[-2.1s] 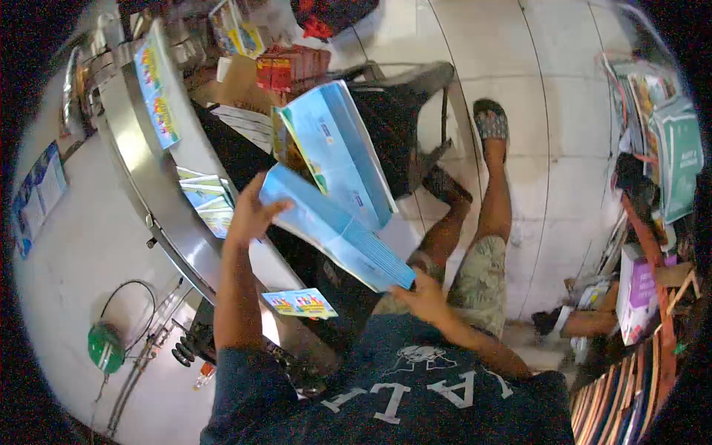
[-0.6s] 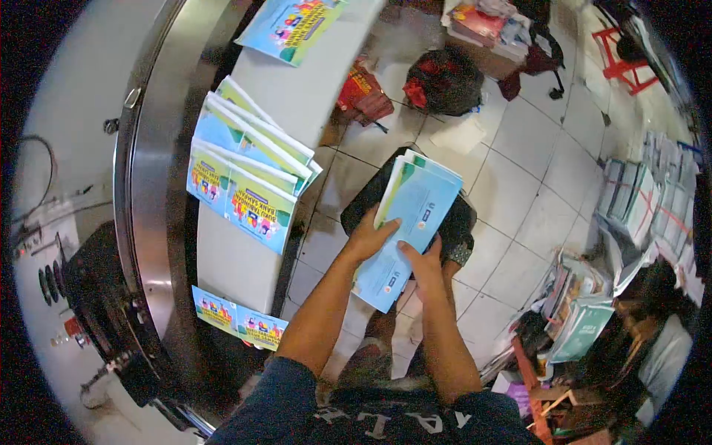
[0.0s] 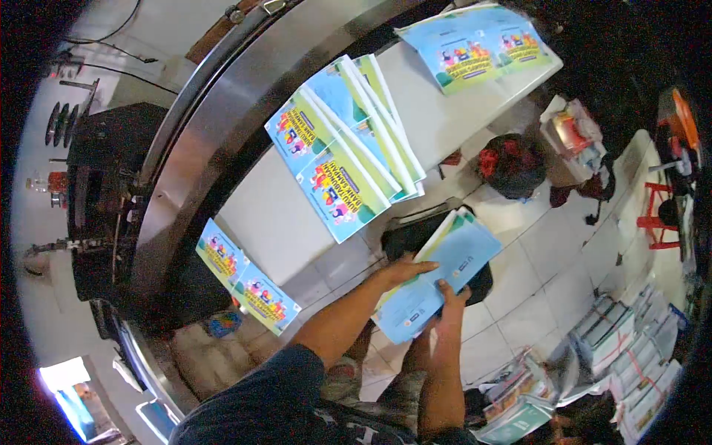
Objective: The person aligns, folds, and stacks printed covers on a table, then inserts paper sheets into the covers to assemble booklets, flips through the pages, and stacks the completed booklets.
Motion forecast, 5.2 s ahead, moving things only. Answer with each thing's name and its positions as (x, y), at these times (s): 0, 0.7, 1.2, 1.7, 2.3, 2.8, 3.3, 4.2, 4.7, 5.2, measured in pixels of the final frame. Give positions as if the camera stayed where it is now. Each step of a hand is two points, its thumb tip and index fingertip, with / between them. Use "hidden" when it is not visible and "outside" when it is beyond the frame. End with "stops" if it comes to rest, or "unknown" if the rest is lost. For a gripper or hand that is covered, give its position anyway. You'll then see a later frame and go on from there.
thick stack of blue booklets: (436, 276) (403, 308) (441, 251) (472, 215) (450, 275) (451, 220) (478, 209) (450, 228) (485, 48) (494, 31)
unfolded blue printed cover sheet: (476, 47) (476, 47) (495, 46) (586, 65) (479, 55) (517, 59) (575, 143) (576, 140) (578, 135) (581, 115)
white printed sheets: hidden hidden (438, 42) (438, 42) (479, 30) (519, 48) (579, 133) (575, 122) (578, 117) hidden
left hand: (435, 268)/(423, 262) (390, 335)/(389, 296) (443, 277)/(437, 266) (472, 226)/(450, 217) (455, 293)/(434, 289) (442, 235)/(433, 233) (461, 206)/(452, 209) (454, 253)/(437, 242) (485, 38)/(475, 58) (480, 7)/(452, 28)
right hand: (440, 284)/(460, 281) (474, 284)/(490, 244) (543, 36)/(545, 43) (625, 72)/(620, 71) (524, 25)/(527, 30) (576, 60)/(568, 64) (602, 170)/(600, 169) (613, 145)/(607, 151) (617, 146)/(618, 153) outside/(483, 8)

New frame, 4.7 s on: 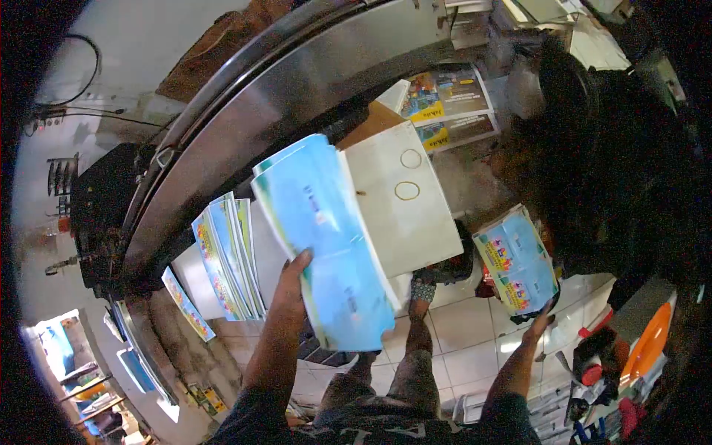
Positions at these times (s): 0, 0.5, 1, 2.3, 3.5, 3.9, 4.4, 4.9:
thick stack of blue booklets: (325, 243) (348, 227) (352, 224) (361, 228) (348, 259) (352, 264) (348, 279) (343, 250)
left hand: (307, 253)/(318, 244) (301, 224)/(298, 210) (305, 251)/(321, 242) (335, 258)/(295, 245) (279, 280)/(260, 254) (289, 298)/(278, 279) (286, 301)/(275, 285) (270, 282)/(263, 262)
right hand: (549, 303)/(551, 303) (314, 194)/(363, 166) (324, 257)/(371, 232) (314, 232)/(312, 195) (403, 282)/(427, 213) (393, 268)/(404, 225) (390, 285)/(416, 212) (378, 255)/(409, 213)

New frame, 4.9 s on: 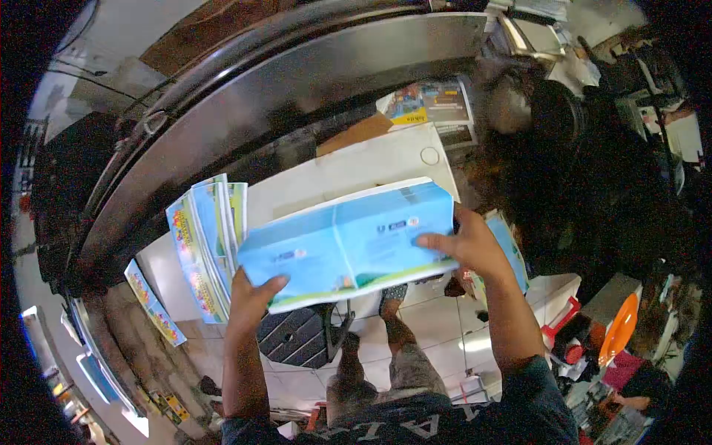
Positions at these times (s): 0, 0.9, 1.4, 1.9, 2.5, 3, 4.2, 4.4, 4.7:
thick stack of blue booklets: (347, 245) (357, 222) (339, 236) (351, 248) stops
single blue booklet: hidden hidden hidden hidden (345, 253) (345, 253) (332, 245) (349, 300) (342, 413)
left hand: (283, 277)/(270, 255) (292, 266)/(262, 249) (262, 416)/(246, 406) (253, 436)/(248, 432) (235, 411)/(226, 403) (299, 332)/(289, 314) (301, 334)/(290, 315) (302, 342)/(291, 323) (308, 378)/(293, 345)
right hand: (419, 245)/(436, 208) (318, 213)/(322, 178) (283, 247)/(284, 182) (278, 362)/(300, 351) (351, 320)/(379, 304) (362, 277)/(366, 262) (358, 263)/(354, 254) (376, 320)/(373, 307) (388, 420)/(392, 405)

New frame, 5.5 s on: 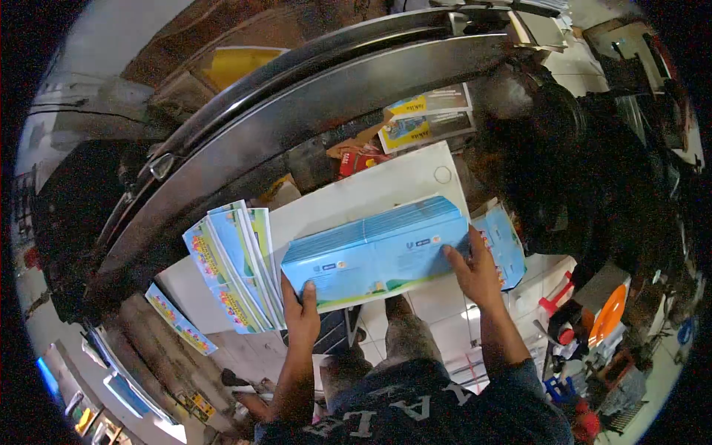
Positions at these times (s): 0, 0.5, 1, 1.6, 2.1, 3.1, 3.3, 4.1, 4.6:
thick stack of blue booklets: (375, 254) (374, 249) (371, 247) (361, 268) (367, 255) (381, 256) (369, 270) (314, 334) (314, 334)
left hand: (312, 283)/(287, 265) (318, 284)/(287, 271) (318, 281)/(288, 265) (310, 357)/(293, 326) (289, 285)/(300, 277) (426, 239)/(399, 207) (399, 284)/(377, 241) outside outside/(188, 441)
right hand: (447, 250)/(462, 222) (437, 251)/(454, 218) (433, 262)/(457, 222) (456, 339)/(464, 308) (463, 260)/(449, 246) (405, 278)/(392, 264) (420, 288)/(401, 279) (234, 434)/(226, 424) outside

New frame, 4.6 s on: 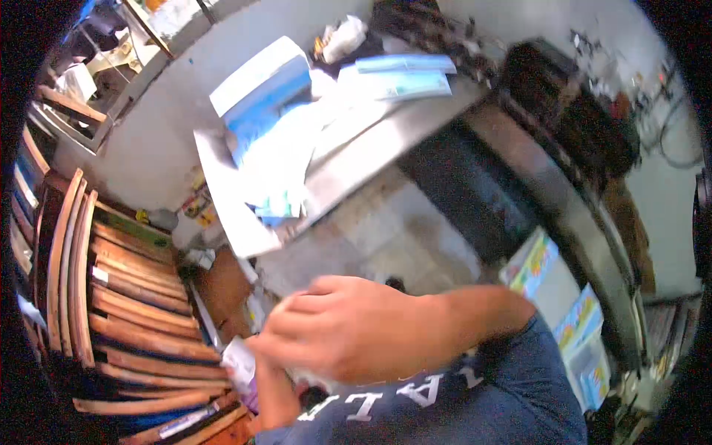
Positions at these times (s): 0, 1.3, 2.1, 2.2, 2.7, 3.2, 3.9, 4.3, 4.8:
bundle of folded blue booklets: (400, 78) (394, 41) (400, 86) (401, 81) (411, 77) (372, 99) (332, 121) (357, 103) (363, 112)
fanned pile of blue booklets: (276, 165) (276, 165) (276, 165) (276, 165) (276, 165) (276, 165) (313, 140) (355, 131) (354, 145)
left hand: (314, 313)/(306, 295) (387, 96)/(376, 88) (342, 120)/(313, 115) (355, 108)/(322, 98) (375, 112)/(346, 93) (337, 124)/(318, 128) (288, 127)/(265, 138) (348, 115)/(340, 117) (365, 137)/(346, 103)
right hand: (310, 365)/(265, 344) (406, 26)/(399, 24) (397, 77)/(392, 75) (397, 82)/(392, 80) (445, 91)/(444, 61) (411, 84)/(409, 74) (361, 94)/(361, 87) (385, 102)/(379, 82) (408, 116)/(398, 91)

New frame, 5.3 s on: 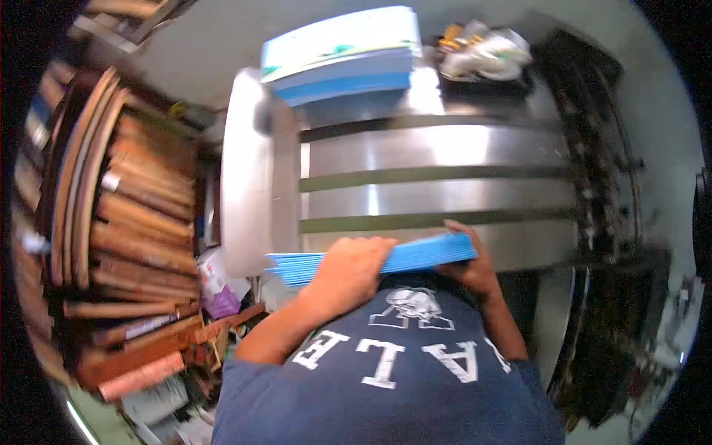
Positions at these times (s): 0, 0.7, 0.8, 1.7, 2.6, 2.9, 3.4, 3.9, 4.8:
bundle of folded blue booklets: (373, 258) (405, 233) (405, 227) (416, 248) (412, 248) (417, 247) (411, 245) (402, 403) (451, 432)
left hand: (374, 278)/(392, 245) (351, 259)/(316, 213) (348, 249)/(315, 213) (424, 275)/(426, 213) (346, 262)/(345, 241) (324, 260)/(323, 244) (333, 248)/(327, 229) (396, 377)/(409, 364) (446, 437)/(451, 427)
right hand: (438, 266)/(447, 236) (470, 252)/(489, 210) (466, 250)/(489, 213) (469, 259)/(479, 232) (464, 265)/(467, 242) (478, 266)/(479, 241) (462, 267)/(484, 244) (403, 426)/(416, 423) (456, 440)/outside

